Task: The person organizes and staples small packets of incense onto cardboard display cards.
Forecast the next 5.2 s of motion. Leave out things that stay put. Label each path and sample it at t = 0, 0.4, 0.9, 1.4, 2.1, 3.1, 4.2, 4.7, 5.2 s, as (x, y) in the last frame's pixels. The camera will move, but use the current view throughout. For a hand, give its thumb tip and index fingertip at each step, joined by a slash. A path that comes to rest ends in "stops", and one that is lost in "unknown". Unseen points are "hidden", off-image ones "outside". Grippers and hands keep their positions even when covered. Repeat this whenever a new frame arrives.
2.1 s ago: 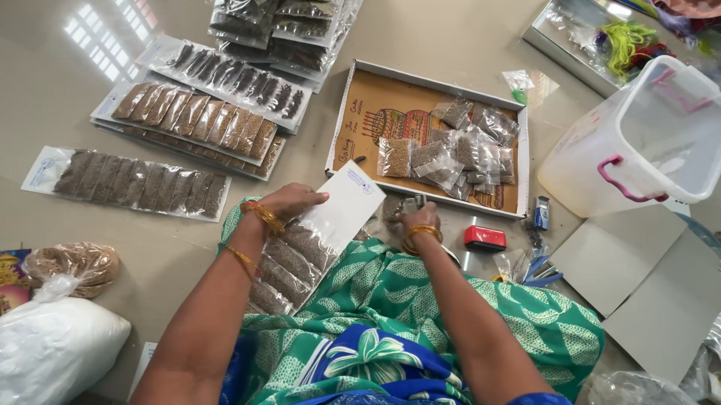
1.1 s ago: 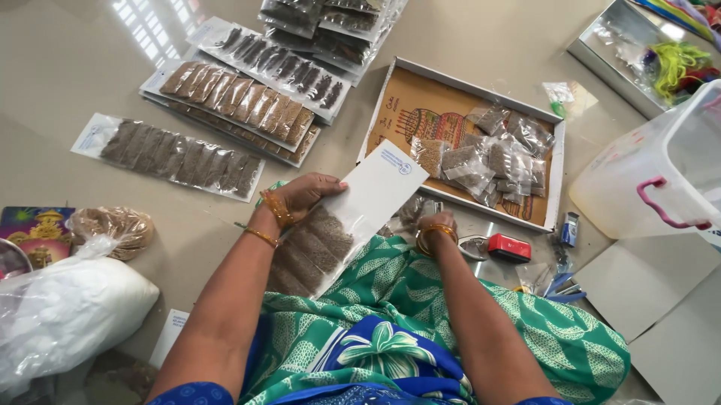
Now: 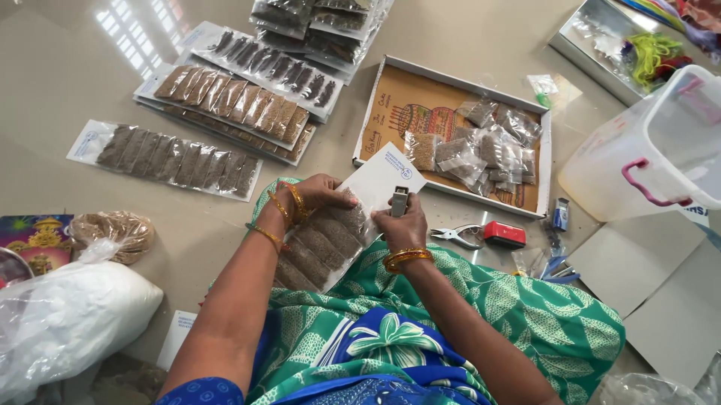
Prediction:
white display card with brown packets: (344, 222) (344, 222) (343, 223) (346, 219) (350, 220) (329, 212) (320, 216) (322, 216) (331, 220)
metal stapler: (399, 202) (394, 203) (393, 202) (413, 247) (384, 224) (385, 209) (438, 210) (429, 211) (469, 173)
small brown incense packet: (354, 214) (351, 217) (351, 218) (345, 219) (349, 220) (330, 217) (318, 215) (319, 215) (328, 217)
small brown incense packet: hidden hidden hidden hidden hidden hidden (405, 215) (407, 216) (442, 162)
left hand: (355, 203)/(355, 203) (353, 203)/(355, 202) (353, 204)/(355, 201) (351, 200)/(354, 199) (355, 204)/(357, 200) (335, 197)/(338, 193) (326, 193)/(327, 198) (327, 194)/(328, 200) (349, 180)/(336, 189)
right hand: (373, 212)/(392, 202) (369, 215)/(388, 203) (368, 216)/(387, 203) (405, 236)/(401, 238) (375, 209)/(375, 214) (379, 199)/(373, 194) (443, 223)/(444, 209) (416, 230)/(436, 217) (456, 178)/(472, 165)

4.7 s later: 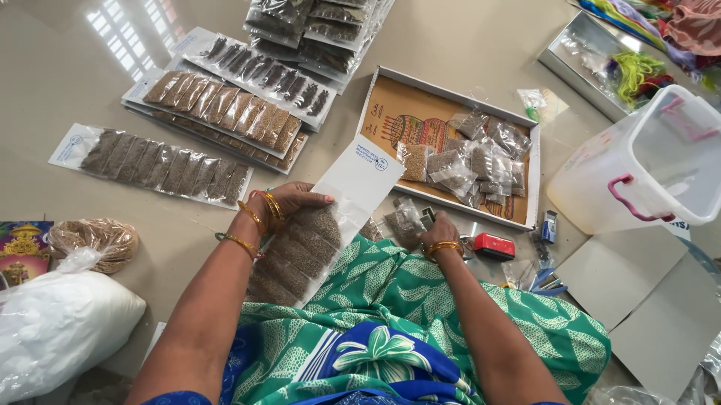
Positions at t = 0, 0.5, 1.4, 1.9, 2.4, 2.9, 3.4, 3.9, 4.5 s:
white display card with brown packets: (324, 223) (332, 226) (340, 228) (354, 231) (360, 233) (331, 228) (310, 222) (320, 226) (330, 234)
metal stapler: (428, 218) (471, 181) (424, 210) (410, 242) (403, 236) (410, 224) (396, 208) (452, 197) (398, 178)
small brown incense packet: (322, 222) (330, 223) (339, 233) (353, 239) (360, 238) (329, 233) (311, 227) (319, 228) (330, 237)
small brown incense packet: (406, 223) (445, 171) (358, 219) (373, 228) (377, 231) (349, 221) (324, 213) (336, 215) (348, 225)
small brown incense packet: (372, 230) hidden hidden hidden hidden hidden (365, 225) (448, 183) (368, 210)
left hand: (331, 201)/(330, 206) (352, 187)/(338, 195) (357, 207)/(360, 203) (371, 216)/(374, 211) (384, 221)/(376, 212) (354, 206)/(353, 187) (322, 188)/(323, 187) (340, 192)/(340, 191) (360, 198)/(357, 202)
right hand: (415, 237)/(434, 224) (459, 187)/(475, 174) (399, 217)/(418, 212) (400, 230)/(397, 233) (395, 227)/(393, 211) (398, 215)/(393, 208) (371, 237)/(391, 215) (438, 206)/(458, 193) (382, 196)/(395, 172)

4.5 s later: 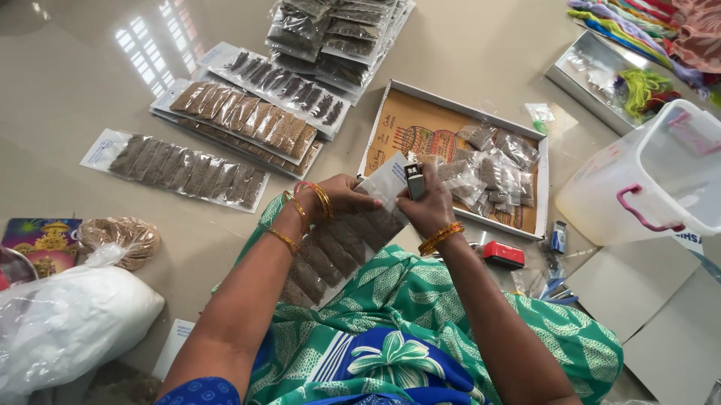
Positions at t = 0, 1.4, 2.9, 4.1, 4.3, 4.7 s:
white display card with brown packets: (347, 234) (364, 243) (333, 240) (347, 242) stops
metal stapler: (415, 181) hidden (431, 225) (453, 232) (438, 256) (423, 245)
small brown incense packet: (364, 226) hidden (350, 230) (359, 236) stops
small brown incense packet: (384, 211) hidden (363, 217) (374, 226) stops
small brown incense packet: hidden hidden (420, 220) (389, 215) stops
left hand: (377, 200)/(374, 204) (408, 215)/(400, 204) (366, 192)/(367, 193) (379, 198)/(381, 195) (380, 200)/(382, 197) (386, 200)/(385, 198)
right hand: (398, 199)/(411, 176) (408, 222)/(412, 216) (426, 231)/(437, 221) (430, 220)/(451, 207) (431, 242)/(432, 231) (416, 227)/(408, 232)

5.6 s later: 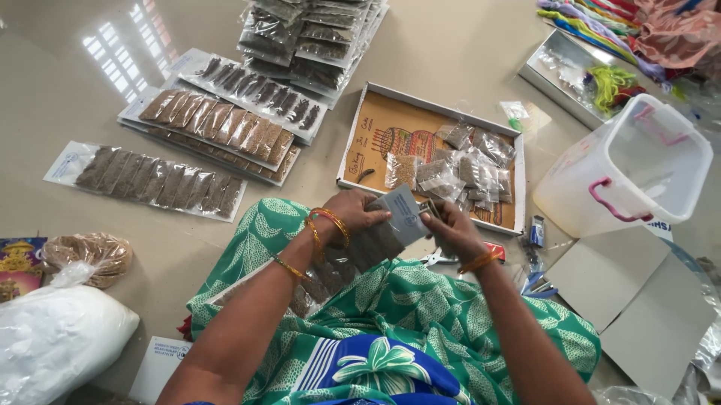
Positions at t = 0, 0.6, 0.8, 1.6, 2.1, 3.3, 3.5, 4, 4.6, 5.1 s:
white display card with brown packets: (338, 259) (337, 266) (332, 265) (329, 265) (321, 253) (323, 253) (326, 250) (342, 217) (149, 174) (149, 176)
metal stapler: (431, 214) (406, 209) (408, 209) (432, 269) (421, 278) (423, 280) (424, 279) (457, 200) (452, 272) (450, 270)
left hand: (388, 216)/(379, 212) (405, 226)/(394, 220) (407, 225)/(395, 219) (259, 281)/(257, 261) (231, 266)/(236, 242) (296, 274)/(326, 255) (303, 269)/(325, 257) (308, 227)/(314, 215) (133, 171)/(125, 177) (166, 191)/(146, 205)
right hand: (423, 219)/(424, 215) (410, 222)/(410, 196) (409, 222)/(412, 201) (420, 250)/(423, 236) (418, 252)/(413, 247) (417, 255)/(415, 249) (419, 256)/(418, 246) (451, 181)/(455, 156) (441, 252)/(443, 255) (438, 253)/(438, 259)

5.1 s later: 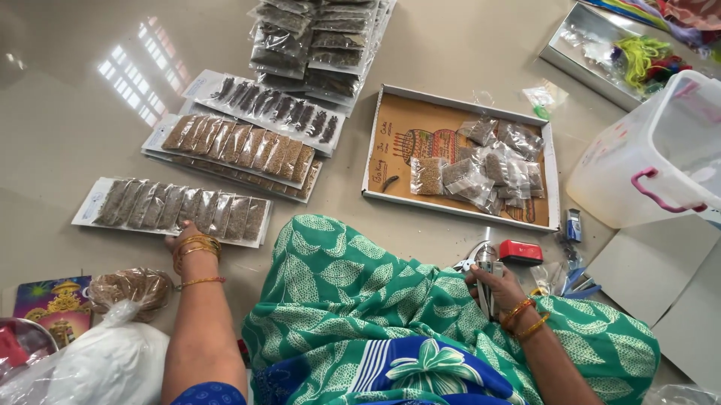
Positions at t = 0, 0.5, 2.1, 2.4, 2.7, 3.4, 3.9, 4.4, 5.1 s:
white display card with brown packets: (172, 210) (173, 210) (188, 214) stops
white display card with black packets: outside outside outside outside outside (240, 383) (244, 377) (245, 242) (369, 282)
left hand: (190, 222)/(171, 237) (194, 221)/(166, 240) outside/(260, 399) outside outside (244, 337)/(219, 316) (243, 356)/(194, 339) (216, 223)/(210, 211) (390, 218)/(375, 197)

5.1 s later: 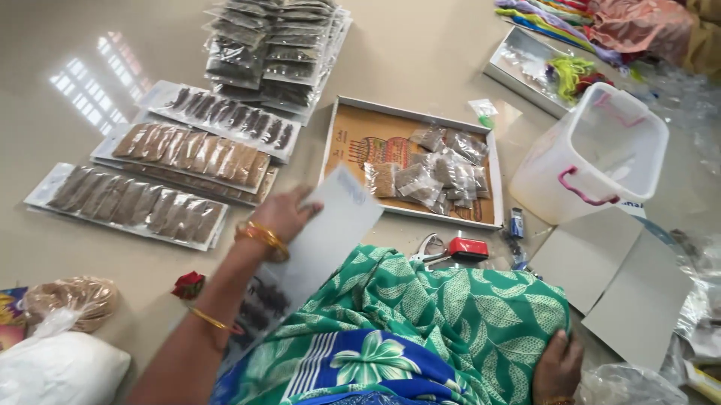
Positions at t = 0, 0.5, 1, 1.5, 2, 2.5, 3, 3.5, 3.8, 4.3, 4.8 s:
white display card with black packets: (302, 268) (272, 278) (272, 276) (299, 269) (304, 271) (296, 277) (301, 274) (298, 274) (296, 273) stops
small black incense packet: hidden hidden hidden hidden hidden (553, 283) (466, 285) (341, 287) (314, 282) (308, 280) (301, 275)
left hand: (321, 205)/(309, 186) (307, 325)/(274, 251) (299, 294)/(283, 250) (319, 286)/(330, 239) (307, 309)/(318, 288) (308, 315)/(314, 293) (314, 316)/(324, 297) (322, 312)/(305, 280) (309, 305)/(276, 257) (302, 292)/(279, 262) (305, 312)/(296, 296)
right hand: (561, 330)/(567, 326) (473, 237)/(473, 228) (500, 221)/(503, 222) (496, 251)/(506, 256) (515, 224)/(525, 222) (572, 291)/(577, 291) (523, 316)/(526, 307) (342, 275)/(348, 276) (317, 252)/(314, 262) (324, 276)/(321, 273) (311, 263)/(316, 263)

